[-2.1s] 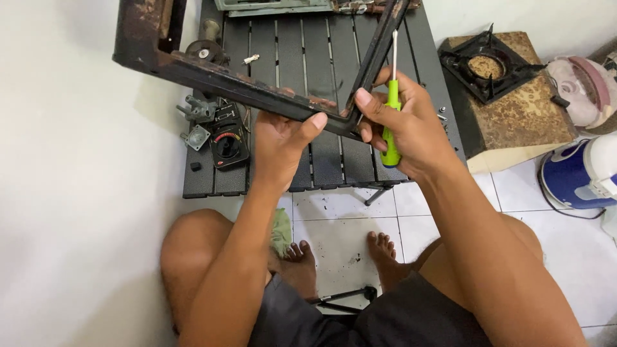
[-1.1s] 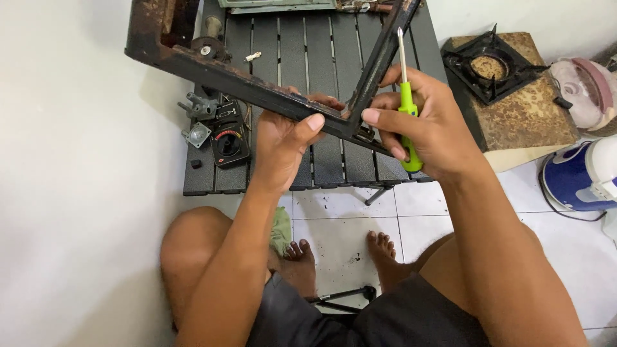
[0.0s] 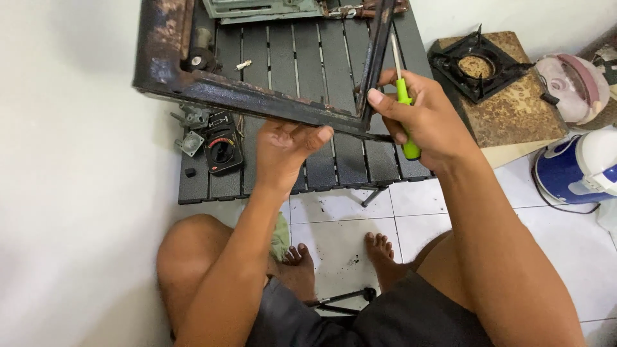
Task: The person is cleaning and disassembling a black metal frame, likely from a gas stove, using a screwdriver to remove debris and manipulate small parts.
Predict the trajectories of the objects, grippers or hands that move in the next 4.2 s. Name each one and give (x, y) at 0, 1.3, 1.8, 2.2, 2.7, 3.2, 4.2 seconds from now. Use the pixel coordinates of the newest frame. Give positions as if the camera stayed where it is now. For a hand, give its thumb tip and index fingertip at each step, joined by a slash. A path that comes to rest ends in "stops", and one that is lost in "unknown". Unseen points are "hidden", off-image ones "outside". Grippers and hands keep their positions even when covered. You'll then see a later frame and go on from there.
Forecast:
green-handled screwdriver: (403, 98) (386, 130) (369, 145) (367, 143) (375, 156) (387, 157) (377, 154)
rusty black metal stove frame: (260, 98) (271, 60) (292, 59) (295, 57) (285, 65) (304, 66) (311, 74)
black stove front panel with lettering: (265, 116) (304, 63) (326, 63) (325, 58) (313, 61) (328, 64) (336, 69)
left hand: (327, 134)/(308, 110) (329, 125)/(322, 111) (342, 138)/(323, 90) (341, 134)/(331, 122) (333, 128)/(327, 119) (352, 126)/(335, 111) (354, 123)/(338, 105)
right hand: (367, 95)/(380, 93) (363, 134)/(360, 120) (347, 142)/(345, 133) (345, 137)/(343, 128) (367, 159)/(356, 139) (379, 157)/(365, 127) (369, 164)/(360, 133)

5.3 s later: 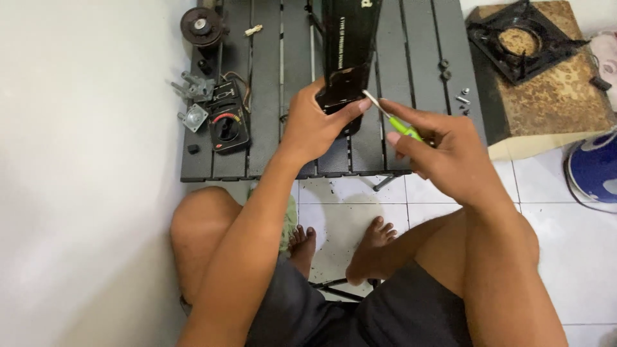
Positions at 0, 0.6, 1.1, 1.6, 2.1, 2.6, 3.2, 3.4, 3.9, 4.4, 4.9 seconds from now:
green-handled screwdriver: (403, 128) (403, 135) (392, 138) (392, 138) (392, 139) (412, 143) (408, 134) (406, 131) (401, 139) (401, 150) (404, 132)
rusty black metal stove frame: (322, 37) (324, 39) (327, 36) (331, 34) (331, 35) (332, 39) (335, 43) (333, 44) (333, 45) (332, 48) (331, 49)
black stove front panel with lettering: (349, 39) (356, 37) (358, 33) (362, 30) (362, 31) (367, 32) (371, 30) (370, 30) (374, 31) (372, 34) (368, 38)
left hand: (368, 101)/(362, 87) (370, 100)/(362, 81) (374, 100)/(359, 83) (378, 98)/(362, 82) (374, 98)/(361, 82) (374, 100)/(362, 83) (375, 100)/(367, 78) (377, 105)/(370, 83) (336, 69)/(353, 56) (336, 72)/(374, 87) (336, 76)/(380, 82)
right hand: (390, 137)/(382, 103) (390, 137)/(382, 106) (390, 144)/(381, 115) (393, 143)/(382, 116) (396, 139)/(384, 114) (416, 127)/(389, 111) (398, 130)/(382, 108) (398, 131)/(382, 113) (397, 141)/(387, 115) (394, 133)/(377, 107) (396, 134)/(378, 109)

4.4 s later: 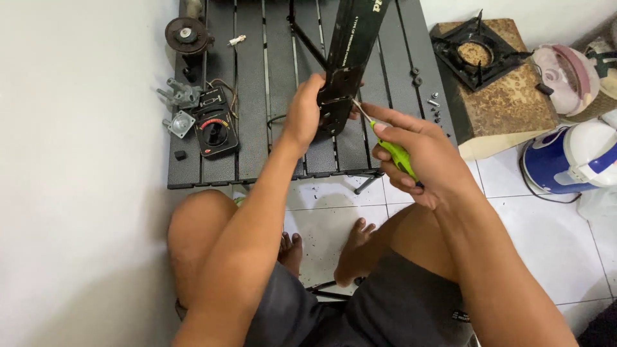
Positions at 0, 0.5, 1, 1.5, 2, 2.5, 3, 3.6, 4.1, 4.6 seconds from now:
green-handled screwdriver: (386, 143) (386, 127) (378, 122) (394, 128) (387, 128) (386, 123) (386, 124) (388, 127) (389, 126) (383, 126)
rusty black metal stove frame: (318, 53) (317, 54) (310, 62) stops
left hand: (322, 74)/(357, 88) (323, 78)/(362, 84) (323, 77)/(356, 86) (322, 76)/(354, 88) (326, 72)/(353, 98) stops
right hand: (379, 127)/(362, 105) (380, 129)/(362, 107) (384, 129)/(359, 105) (380, 117)/(401, 134) (385, 129)/(385, 121) (396, 115)/(402, 141) (393, 109)/(405, 139) (374, 131)/(398, 127) (373, 125)/(401, 128) (388, 120)/(401, 148)

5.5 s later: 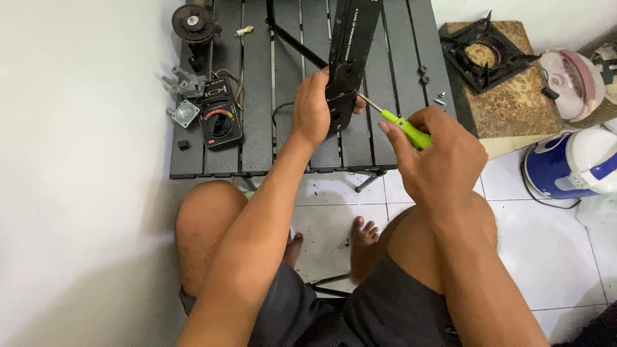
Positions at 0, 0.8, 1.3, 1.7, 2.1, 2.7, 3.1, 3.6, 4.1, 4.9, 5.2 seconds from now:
green-handled screwdriver: (398, 122) (397, 127) (396, 125) (386, 127) (395, 128) (395, 127) (395, 130) (386, 129) (393, 129) (380, 127) (385, 136)
left hand: (331, 72)/(360, 96) (328, 73)/(359, 98) (328, 71)/(360, 97) (329, 73)/(357, 96) (329, 70)/(360, 96) (325, 74)/(358, 98) (327, 73)/(359, 96) (327, 75)/(357, 100) (326, 71)/(355, 98) (327, 75)/(347, 110) (324, 78)/(349, 107)
right hand: (389, 121)/(412, 125) (381, 128)/(408, 122) (383, 128)/(408, 126) (392, 120)/(402, 151) (377, 125)/(409, 126) (384, 132)/(411, 120) (389, 124)/(404, 138) (395, 117)/(397, 147) (372, 126)/(410, 120) (369, 134)/(391, 134) (375, 141)/(384, 143)

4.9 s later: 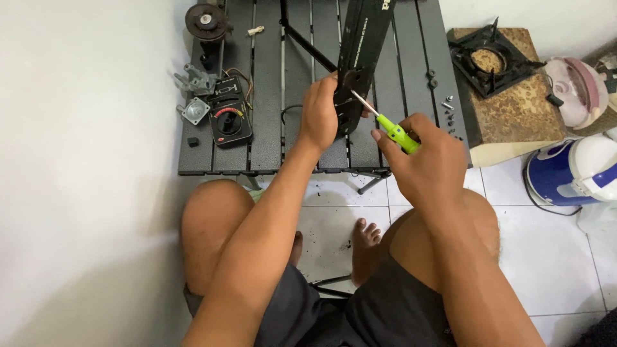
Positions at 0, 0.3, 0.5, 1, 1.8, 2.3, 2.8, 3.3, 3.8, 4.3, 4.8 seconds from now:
green-handled screwdriver: (390, 128) (395, 137) (392, 147) (367, 144) (446, 133) (484, 141) (491, 142) (431, 117) (373, 92) (364, 93) (370, 99)
rusty black metal stove frame: (327, 59) (328, 61) (328, 59) (327, 59) (325, 53) (326, 43) (328, 43) (328, 35) (330, 25) (329, 17) (336, 14)
black stove front panel with lettering: (363, 41) (364, 44) (363, 44) (360, 45) (359, 42) (358, 40) (361, 41) (364, 21) (368, 14) (365, 15) (373, 19)
left hand: (342, 75)/(361, 111) (338, 78)/(362, 107) (341, 78)/(366, 105) (334, 77)/(369, 95) (338, 78)/(370, 96) (342, 79)/(373, 93) (341, 78)/(376, 89) (341, 75)/(370, 101) (332, 72)/(355, 99) (335, 59)/(353, 77) (359, 77)/(375, 56)
right hand: (379, 135)/(401, 136) (384, 142)/(394, 145) (378, 152)/(386, 154) (352, 149)/(357, 143) (425, 135)/(430, 131) (468, 146)/(472, 140) (476, 143)/(476, 138) (405, 111)/(413, 97) (337, 87)/(375, 62) (330, 78)/(374, 60) (336, 86)/(376, 66)

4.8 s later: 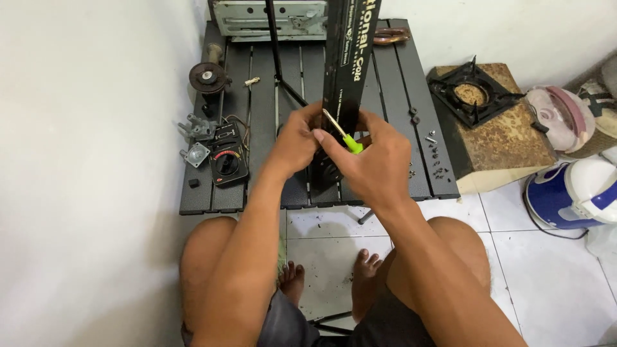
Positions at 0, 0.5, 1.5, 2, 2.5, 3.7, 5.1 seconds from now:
green-handled screwdriver: (350, 142) (362, 151) (427, 142) (440, 104) (449, 102) (490, 123) (425, 145)
rusty black metal stove frame: (316, 72) (330, 70) (346, 77) (344, 77) (363, 83) (379, 107) (328, 116)
black stove front panel with lettering: (347, 75) (356, 82) (419, 93) (407, 98) (417, 101) (460, 124) (404, 131)
left hand: (340, 122)/(353, 104) (334, 116)/(353, 108) (340, 121)/(347, 121) (336, 117)/(346, 117) (345, 124)/(347, 122) (357, 139)/(350, 146) (321, 150)/(315, 155)
right hand: (318, 133)/(354, 113) (330, 141)/(368, 123) (412, 118)/(384, 112) (431, 108)/(384, 108) (442, 106)/(394, 105) (486, 124)/(439, 103) (426, 135)/(367, 131)

